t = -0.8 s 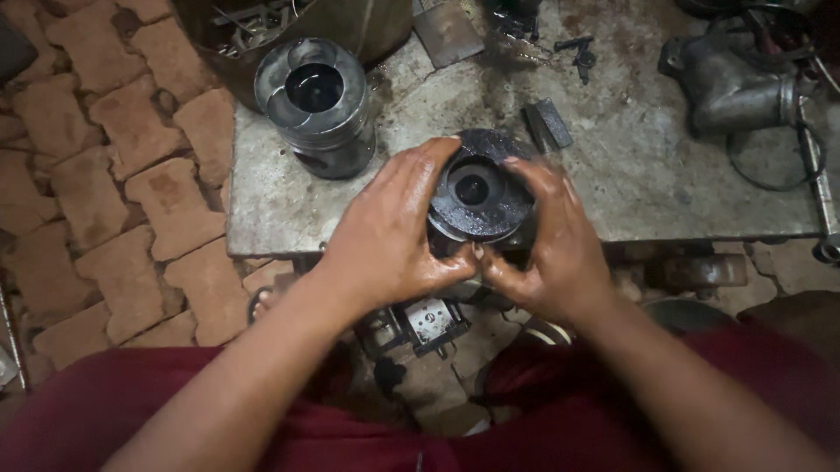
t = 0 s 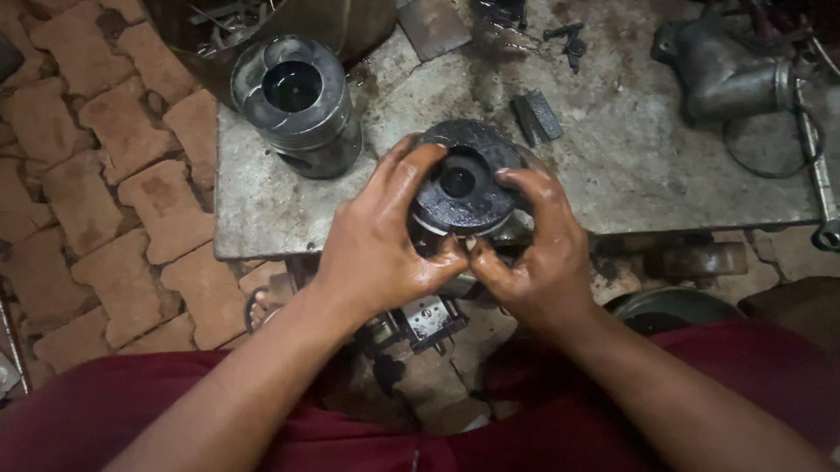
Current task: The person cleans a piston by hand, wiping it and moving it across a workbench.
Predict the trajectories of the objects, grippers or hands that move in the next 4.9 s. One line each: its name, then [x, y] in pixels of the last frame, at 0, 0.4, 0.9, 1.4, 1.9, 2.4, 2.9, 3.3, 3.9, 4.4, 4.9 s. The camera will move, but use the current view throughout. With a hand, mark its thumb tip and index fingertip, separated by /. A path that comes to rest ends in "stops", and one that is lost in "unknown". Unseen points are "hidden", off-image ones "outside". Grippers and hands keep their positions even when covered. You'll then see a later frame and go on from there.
left hand: [458, 243]/[437, 144] [456, 244]/[444, 165] [459, 241]/[448, 167] [458, 243]/[446, 173] [464, 238]/[450, 166] [457, 239]/[446, 164] [452, 238]/[444, 189] [452, 243]/[439, 198] [445, 239]/[441, 189] [453, 240]/[453, 156] [446, 228]/[430, 172]
right hand: [476, 241]/[507, 173] [484, 238]/[503, 170] [489, 237]/[504, 172] [487, 235]/[507, 166] [486, 228]/[488, 173] [486, 230]/[487, 171] [476, 226]/[485, 170] [476, 226]/[485, 165] [467, 247]/[479, 166] [475, 250]/[482, 171] [459, 244]/[484, 169]

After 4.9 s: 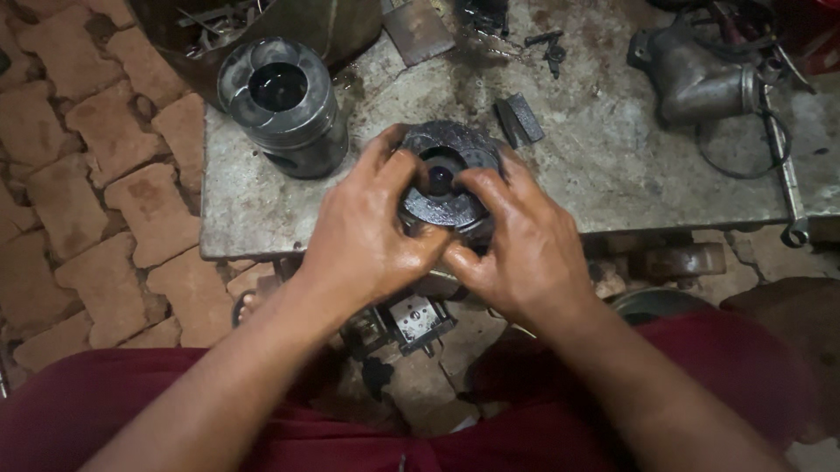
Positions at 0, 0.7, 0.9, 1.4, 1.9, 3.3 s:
left hand: [431, 229]/[416, 175] [431, 237]/[417, 171] [432, 244]/[421, 160] [428, 245]/[374, 150] [417, 237]/[372, 174] [433, 249]/[400, 129]
right hand: [445, 246]/[469, 173] [443, 252]/[468, 172] [452, 260]/[468, 179] [441, 250]/[465, 145] stops

